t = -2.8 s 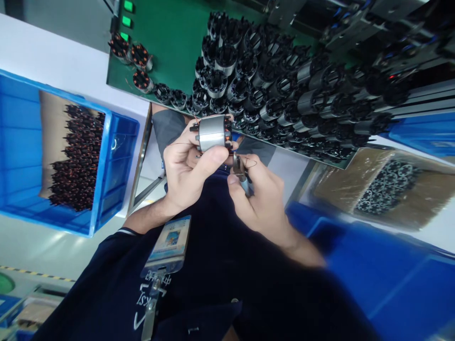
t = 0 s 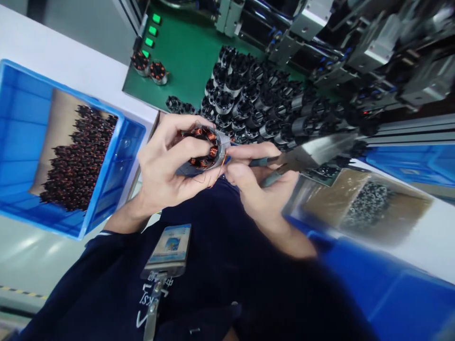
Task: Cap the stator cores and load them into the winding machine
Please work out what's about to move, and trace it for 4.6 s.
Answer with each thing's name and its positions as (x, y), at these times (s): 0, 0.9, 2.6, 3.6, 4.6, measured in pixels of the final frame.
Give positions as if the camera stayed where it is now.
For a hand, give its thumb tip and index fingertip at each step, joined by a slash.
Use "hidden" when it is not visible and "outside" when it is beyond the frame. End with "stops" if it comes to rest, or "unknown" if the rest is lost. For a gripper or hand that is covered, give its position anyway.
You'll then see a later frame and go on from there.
cutting pliers with teal handles: (297, 158) (287, 162) (234, 169) (210, 184) (295, 154)
copper-wound stator: (140, 63) (140, 63) (140, 63) (142, 67) (214, 145)
left hand: (225, 170)/(213, 157) (197, 171)/(207, 167) unknown
right hand: (228, 162)/(220, 147) (234, 190)/(241, 186) (223, 174)/(220, 170) (208, 188)/(204, 186) (228, 158)/(226, 158)

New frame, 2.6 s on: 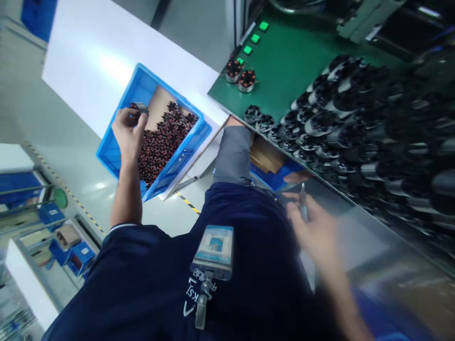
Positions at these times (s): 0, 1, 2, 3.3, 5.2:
cutting pliers with teal handles: (304, 201) (267, 207) outside (328, 218) (268, 205)
copper-wound stator: (234, 71) (235, 73) (341, 189) (365, 197) hidden
right hand: (287, 202)/(281, 195) (263, 210)/(257, 205) (364, 215)/(345, 207) (306, 214)/(301, 205) (263, 209)/(260, 204)

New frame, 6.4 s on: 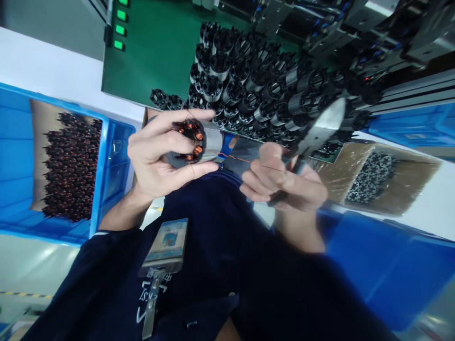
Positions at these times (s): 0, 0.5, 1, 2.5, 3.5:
cutting pliers with teal handles: (307, 146) (312, 147) (234, 172) (195, 167) (74, 139)
copper-wound stator: (199, 141) (204, 136) hidden (51, 134) hidden
left hand: (219, 171)/(196, 160) (211, 144)/(207, 147) unknown
right hand: (272, 175)/(274, 180) (259, 175)/(252, 173) (220, 176)/(221, 177) (193, 183)/(191, 150) (79, 155)/(89, 153)

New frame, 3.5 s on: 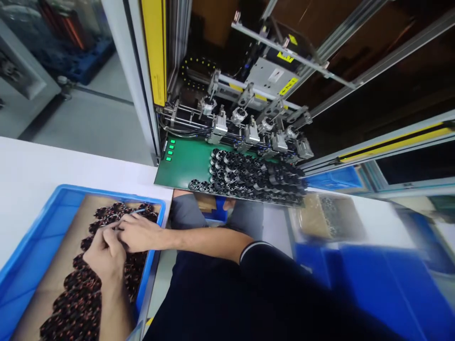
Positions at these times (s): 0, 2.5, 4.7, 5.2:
cutting pliers with teal handles: (115, 224) hidden (214, 224) (214, 224)
left hand: (107, 229)/(119, 225) (378, 202)/(359, 197) (387, 225)/(384, 232) (389, 233)/(383, 238)

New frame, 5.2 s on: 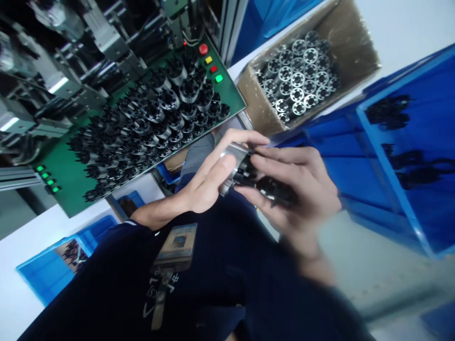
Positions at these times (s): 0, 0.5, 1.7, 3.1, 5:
black plastic end cap: (277, 191) (271, 181) (264, 187) (234, 173) hidden
left hand: (231, 153)/(266, 143) (231, 163)/(251, 152) (236, 148)/(244, 152) unknown
right hand: (240, 183)/(247, 162) (238, 177)/(240, 155) (231, 181)/(236, 158) (222, 192)/(236, 160) (289, 152)/(295, 147)

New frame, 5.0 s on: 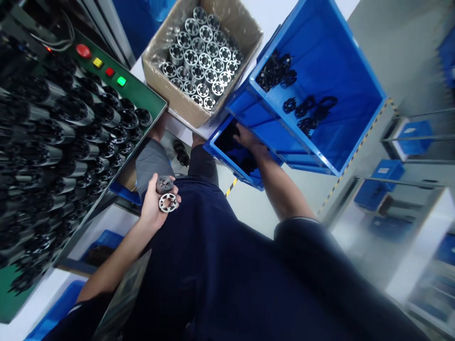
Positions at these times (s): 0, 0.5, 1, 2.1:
steel stator core: hidden (169, 177) hidden (125, 174)
steel stator core: hidden (174, 195) hidden (148, 195)
black plastic end cap: hidden (238, 155) (176, 183) (139, 169)
black plastic end cap: hidden (249, 154) (206, 183) (205, 179)
right hand: (228, 132)/(231, 125) (240, 151)/(240, 146) (177, 204)/(178, 169) (204, 185)/(184, 167)

